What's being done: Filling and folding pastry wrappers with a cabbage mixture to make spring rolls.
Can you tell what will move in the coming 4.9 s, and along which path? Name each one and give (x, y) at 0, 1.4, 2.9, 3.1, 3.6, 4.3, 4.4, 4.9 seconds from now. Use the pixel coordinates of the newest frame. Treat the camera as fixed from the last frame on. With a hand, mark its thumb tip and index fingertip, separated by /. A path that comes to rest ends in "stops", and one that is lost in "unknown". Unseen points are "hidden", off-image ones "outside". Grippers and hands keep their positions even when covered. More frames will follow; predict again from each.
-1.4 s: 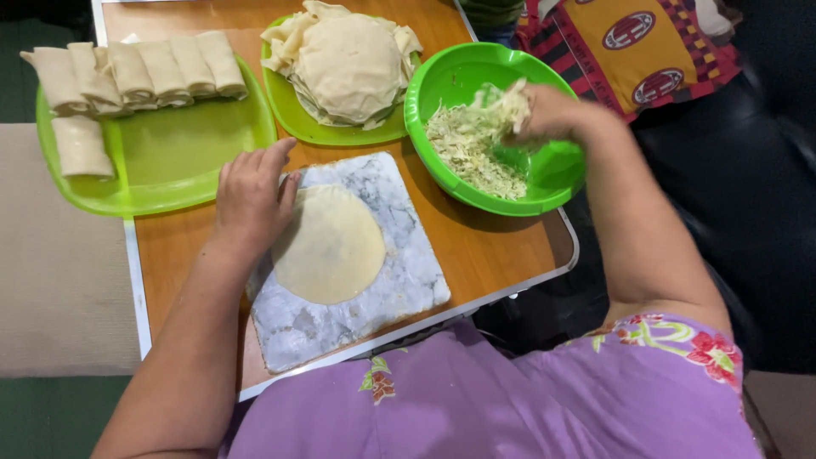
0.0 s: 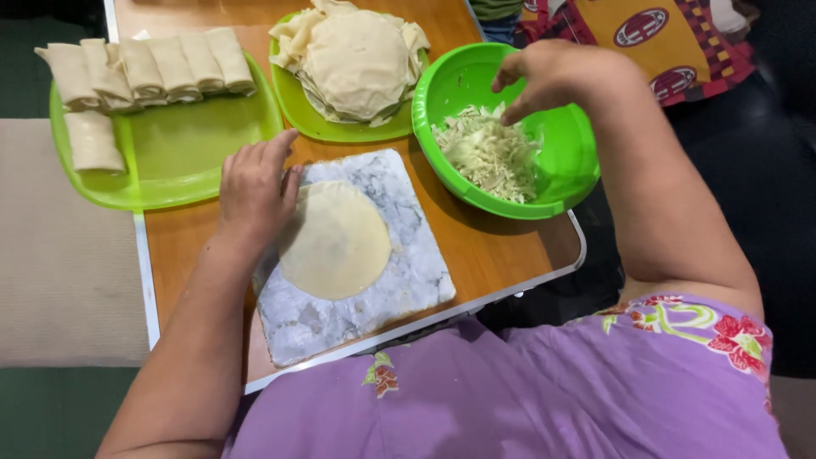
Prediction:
pile of shredded cabbage: (487, 153) (486, 152) (490, 147) (489, 147) (490, 140) (482, 147) (482, 147) (466, 146)
left hand: (298, 171)/(293, 133) (297, 173)/(292, 135) (312, 173)/(307, 131) (313, 174)/(309, 132) (302, 175)/(314, 147) (341, 190)/(337, 164) (339, 189)/(336, 164) (326, 184)/(329, 152)
right hand: (506, 134)/(498, 86) (482, 160)/(490, 111) (501, 136)/(490, 92) (495, 174)/(493, 112) (502, 126)/(499, 103) (525, 79)/(511, 64) (518, 88)/(513, 76) (479, 160)/(464, 127)

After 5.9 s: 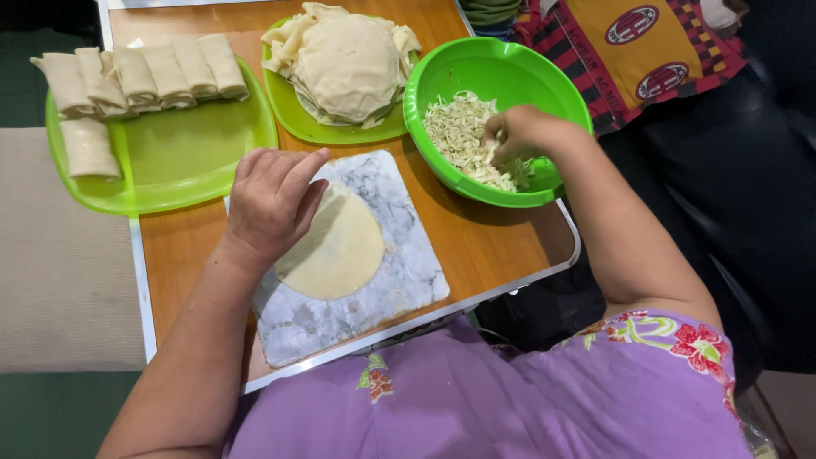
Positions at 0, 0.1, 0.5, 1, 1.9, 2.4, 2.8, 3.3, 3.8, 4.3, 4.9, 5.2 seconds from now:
pinch of shredded cabbage: hidden hidden hidden hidden (495, 93) (501, 106) (472, 97) (314, 254) (309, 274) stops
left hand: (321, 183)/(324, 153) (321, 183)/(323, 152) (322, 182)/(321, 150) (321, 183)/(318, 149) (318, 181)/(317, 147) (318, 182)/(314, 147) (292, 174)/(286, 139) (289, 264)/(289, 244) (283, 292)/(281, 266) (312, 301)/(302, 265) (293, 284)/(287, 275) (299, 294)/(288, 264)
right hand: (498, 169)/(490, 146) (501, 157)/(493, 139) (517, 98)/(498, 92) (443, 139)/(436, 120) (495, 93)/(496, 91) (503, 108)/(505, 106) (459, 100)/(457, 95) (315, 260)/(308, 252) (317, 275)/(290, 264) (310, 271)/(302, 264) (311, 270)/(304, 263) (314, 301)/(300, 260)

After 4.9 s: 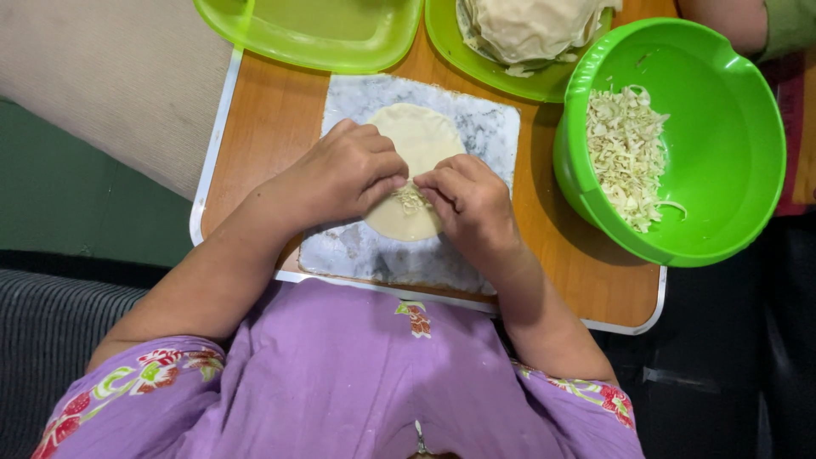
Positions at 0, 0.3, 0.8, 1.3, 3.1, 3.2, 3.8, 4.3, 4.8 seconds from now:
white paper tissue: hidden hidden hidden hidden hidden outside (687, 64) outside outside
left hand: (398, 192)/(397, 181) (398, 206)/(406, 171) (401, 212)/(401, 185) (404, 178)/(417, 168) unknown
right hand: (423, 190)/(423, 180) (407, 221)/(418, 174) (416, 200)/(422, 182) (431, 186)/(438, 179) (465, 157)/(475, 131) (485, 147)/(488, 116) (501, 204)/(535, 63) (470, 57)/outside (475, 68)/(481, 45)

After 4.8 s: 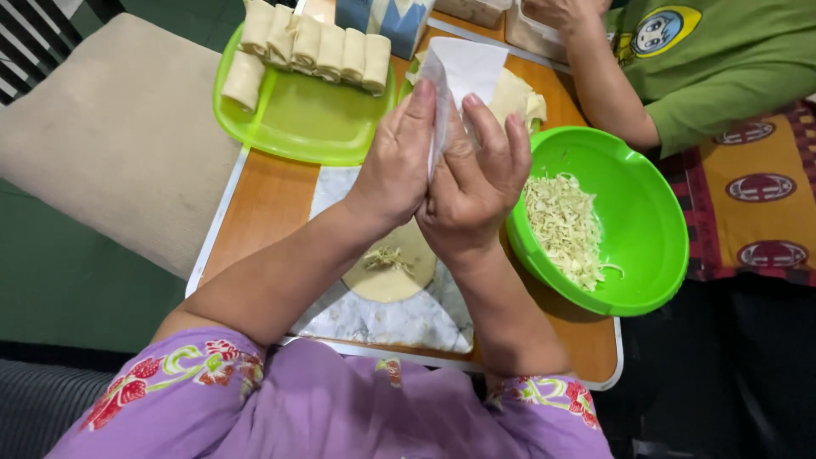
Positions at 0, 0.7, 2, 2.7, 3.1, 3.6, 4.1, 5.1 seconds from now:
white paper tissue: (453, 89) (443, 93) (454, 200) (450, 181) (444, 176) (453, 173) (439, 163) (456, 154)
left hand: (426, 92)/(462, 110) (418, 97)/(455, 113) (402, 125)/(444, 230) (393, 110)/(524, 178) (376, 93)/(514, 158) (403, 131)/(487, 221) (396, 104)/(511, 160) (416, 119)/(524, 149)
right hand: (427, 148)/(430, 135) (480, 248)/(485, 102) (486, 159)/(474, 173) (476, 149)/(457, 171) (422, 197)/(434, 160) (492, 143)/(471, 166) (440, 176)/(446, 165) (461, 162)/(475, 162)

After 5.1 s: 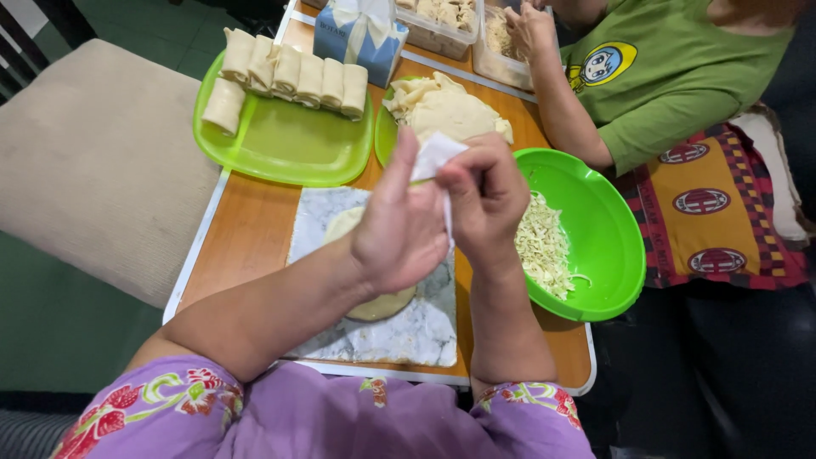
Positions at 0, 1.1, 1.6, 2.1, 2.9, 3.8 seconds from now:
white paper tissue: (437, 163) (445, 290) (593, 261) (505, 226) (481, 168) (433, 128)
left hand: (400, 132)/(500, 157) (483, 244)/(505, 222) (494, 273)/(506, 167) (484, 351)/(532, 235) (410, 143)/(437, 103) (421, 129)/(418, 81)
right hand: (442, 170)/(455, 170) (541, 263)/(494, 256) (672, 204)/(619, 229) (592, 244)/(549, 202) (522, 234)/(522, 145) (408, 179)/(418, 131)

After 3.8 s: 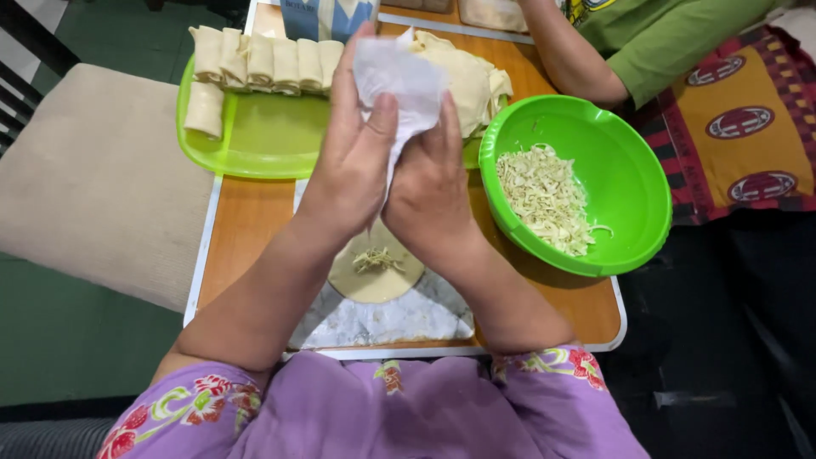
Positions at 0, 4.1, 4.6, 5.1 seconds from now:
white paper tissue: (398, 92) (488, 254) stops
pinch of shredded cabbage: hidden (552, 184) (582, 160) (574, 158)
right hand: (383, 153)/(382, 98) (552, 211)/(553, 186) (573, 166)/(574, 165) (570, 160)/(568, 163)

